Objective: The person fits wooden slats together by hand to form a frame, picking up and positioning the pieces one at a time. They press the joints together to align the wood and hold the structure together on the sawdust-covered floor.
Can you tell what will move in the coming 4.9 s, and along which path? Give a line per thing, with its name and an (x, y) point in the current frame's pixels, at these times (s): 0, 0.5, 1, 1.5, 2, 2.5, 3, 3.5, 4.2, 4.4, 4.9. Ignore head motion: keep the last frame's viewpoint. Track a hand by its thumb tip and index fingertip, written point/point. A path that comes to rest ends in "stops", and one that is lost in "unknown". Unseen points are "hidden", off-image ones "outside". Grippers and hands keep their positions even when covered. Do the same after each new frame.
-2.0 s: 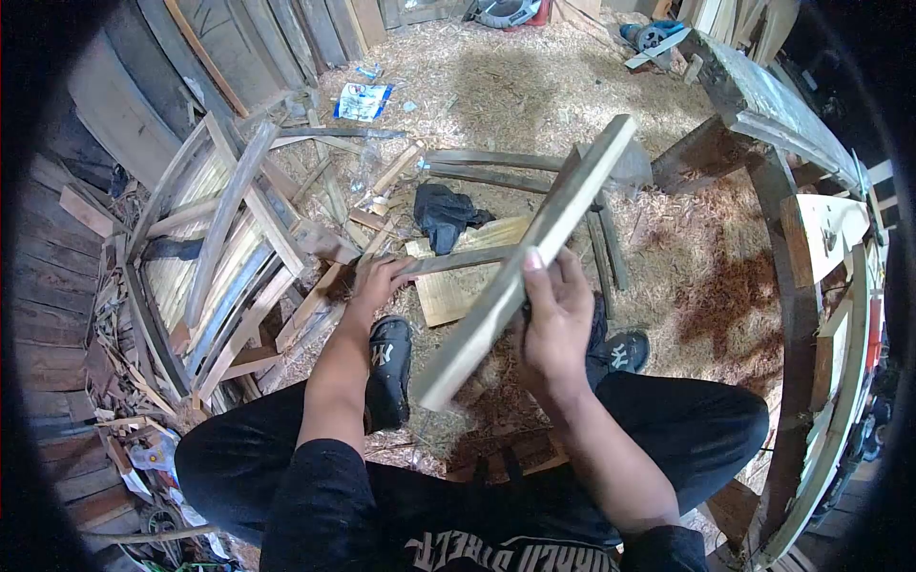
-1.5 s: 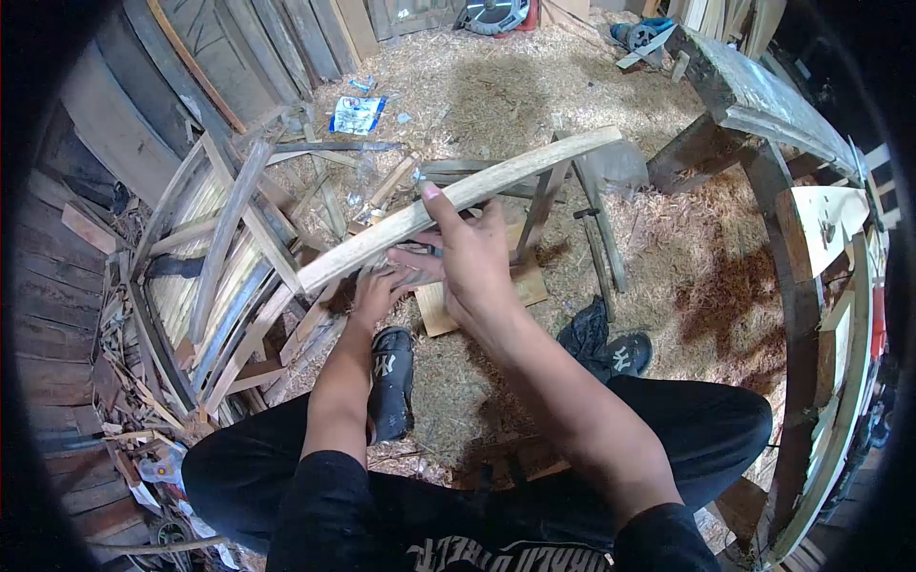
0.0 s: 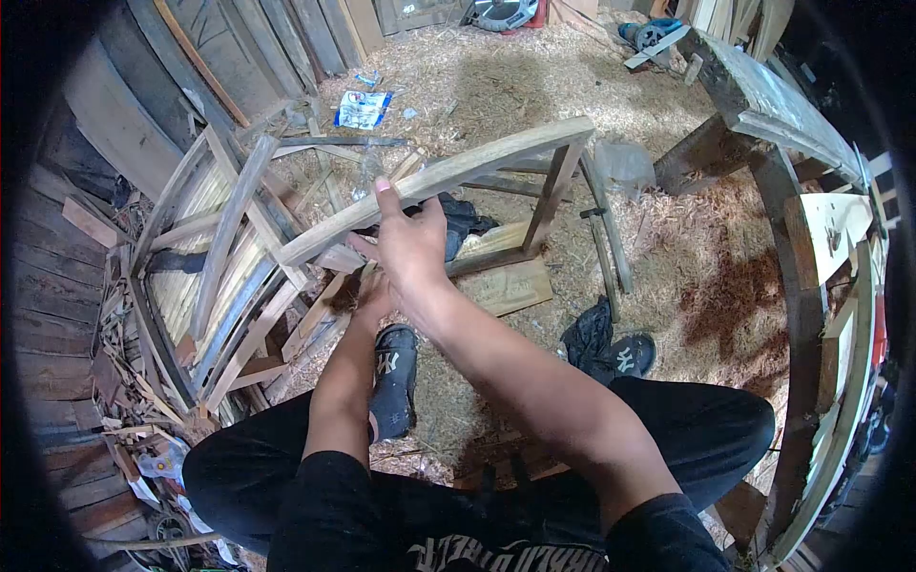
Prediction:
dark L-shaped wooden frame: (535, 242) (535, 241) (534, 240) (534, 239) (533, 240) (533, 239) (539, 237) (546, 242) (549, 249) (551, 248) (558, 242)
left hand: (414, 281)/(413, 264) (413, 279)/(414, 261) (412, 277)/(412, 258) (412, 278)/(412, 259) (414, 287)/(416, 269) (417, 288)/(417, 270) (406, 296)/(402, 265) (368, 305)/(366, 298) (500, 197)/(538, 155) (496, 171)/(546, 144) (511, 168)/(548, 151)
right hand: (384, 179)/(407, 179) (378, 184)/(389, 180) (369, 191)/(378, 190) (370, 190)/(387, 189) (414, 278)/(436, 253) (579, 210)/(596, 146) (565, 183)/(563, 147) (565, 185)/(564, 152) (567, 191)/(566, 154) (564, 187)/(566, 153) (567, 198)/(569, 159)

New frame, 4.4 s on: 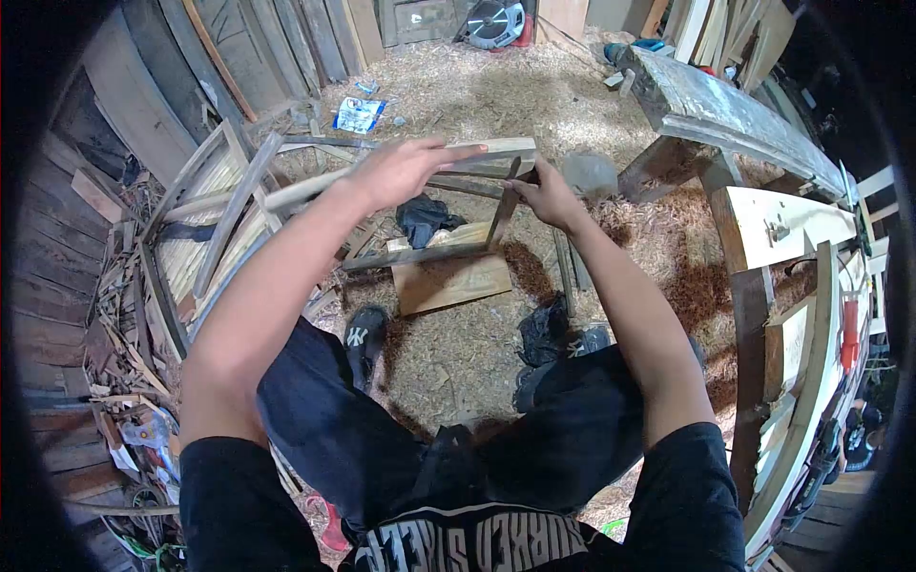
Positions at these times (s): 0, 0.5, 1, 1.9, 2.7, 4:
left hand: (442, 169)/(481, 148) (452, 166)/(482, 154) (463, 178)/(499, 157) (468, 165)/(468, 151) (462, 158)/(468, 140) (465, 168)/(468, 146)

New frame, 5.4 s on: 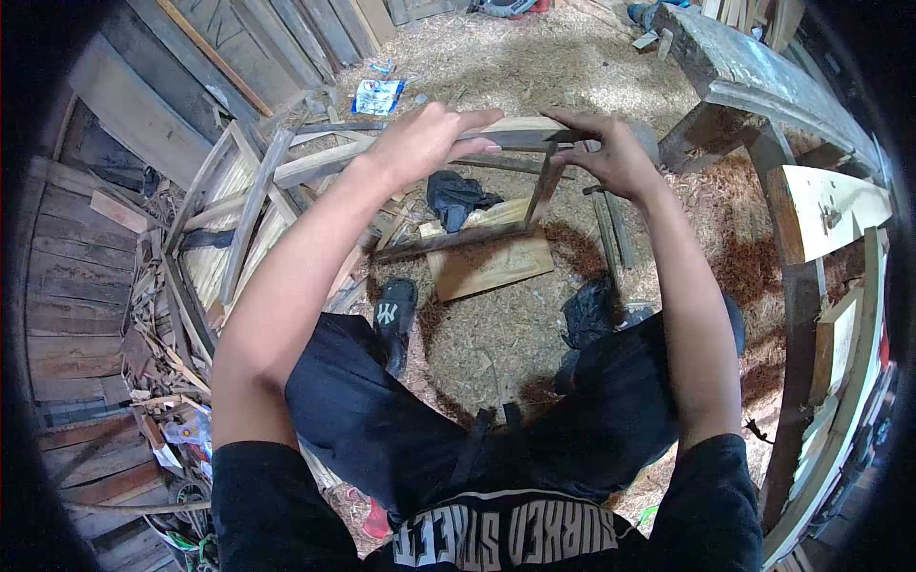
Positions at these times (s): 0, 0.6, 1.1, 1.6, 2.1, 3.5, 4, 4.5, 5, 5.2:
right hand: (559, 156)/(543, 111) (561, 152)/(545, 107) (559, 141)/(548, 107) (561, 149)/(547, 111) (562, 158)/(554, 99) (562, 152)/(565, 92) (562, 148)/(563, 92) (561, 151)/(560, 100) (562, 149)/(560, 117) (562, 149)/(562, 120)

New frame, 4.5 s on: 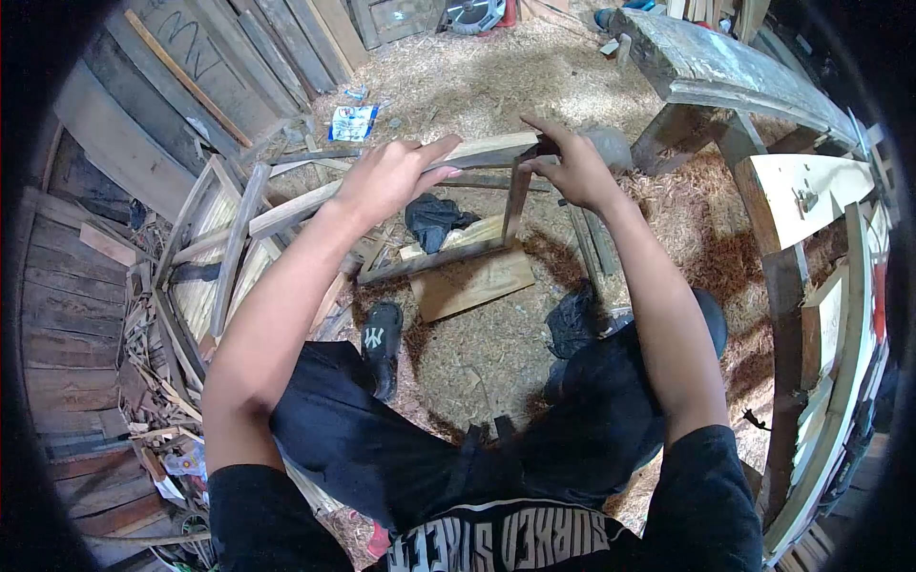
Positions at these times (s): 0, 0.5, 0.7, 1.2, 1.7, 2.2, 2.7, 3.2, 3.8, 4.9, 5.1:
right hand: (527, 167)/(523, 117) (527, 165)/(524, 134) (527, 166)/(526, 136) (530, 171)/(530, 146) (528, 170)/(532, 145) (529, 171)/(528, 142) (526, 163)/(516, 116) (526, 168)/(512, 122) (524, 159)/(522, 124) stops

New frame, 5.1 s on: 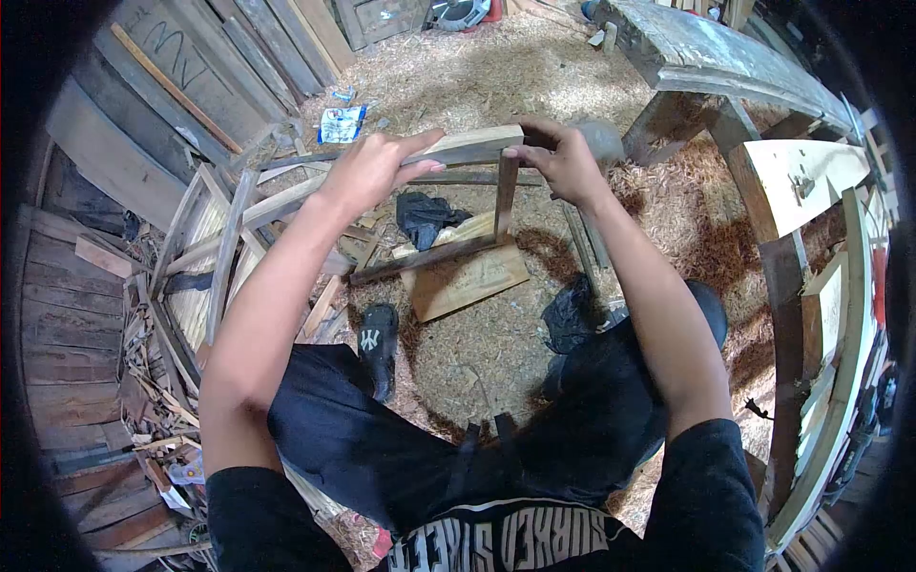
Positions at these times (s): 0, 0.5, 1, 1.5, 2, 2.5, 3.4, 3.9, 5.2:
long pale wooden slat: (371, 167) (370, 168) (369, 172) (368, 170) (369, 171) (365, 173) (347, 182) (350, 183) (361, 167)
dark L-shaped wooden frame: (502, 229) (502, 228) (499, 229) (497, 229) (497, 229) (496, 230) (479, 235) (484, 237) (492, 234)
left hand: (438, 168)/(438, 136) (437, 165)/(437, 133) (434, 172)/(431, 139) (436, 168)/(438, 135) (434, 168)/(437, 136) (435, 171)/(437, 135) (411, 182)/(417, 143) (418, 181)/(425, 138) (459, 156)/(481, 133)
right hand: (511, 148)/(511, 125) (509, 156)/(511, 132) (509, 157)/(508, 124) (514, 157)/(501, 124) (513, 160)/(497, 121) (510, 162)/(493, 126) (488, 166)/(469, 132) (495, 165)/(476, 131) (495, 169)/(499, 122)

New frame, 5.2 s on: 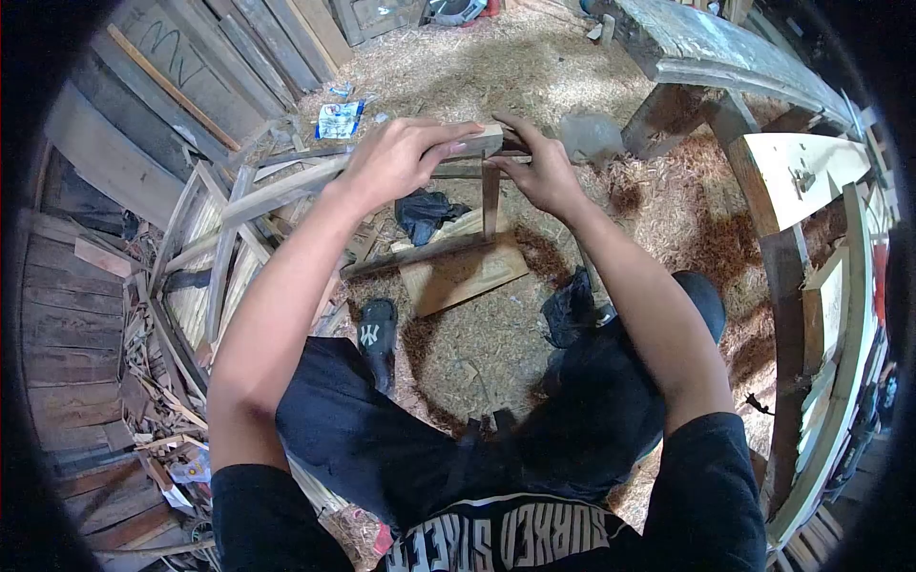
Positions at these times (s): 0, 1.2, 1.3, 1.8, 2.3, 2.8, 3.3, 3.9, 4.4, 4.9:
long pale wooden slat: (358, 162) (360, 167) (360, 168) (364, 168) (374, 166) (387, 163) (400, 153) stops
dark L-shaped wooden frame: (490, 227) (490, 226) (490, 227) (491, 227) (501, 225) (513, 228) (524, 232) stops
right hand: (492, 162)/(497, 115) (490, 163)/(495, 120) (491, 164)/(495, 121) (490, 164)/(495, 124) (490, 166)/(496, 129) (493, 166)/(507, 104) (492, 175)/(503, 114) (495, 178)/(493, 145) stops

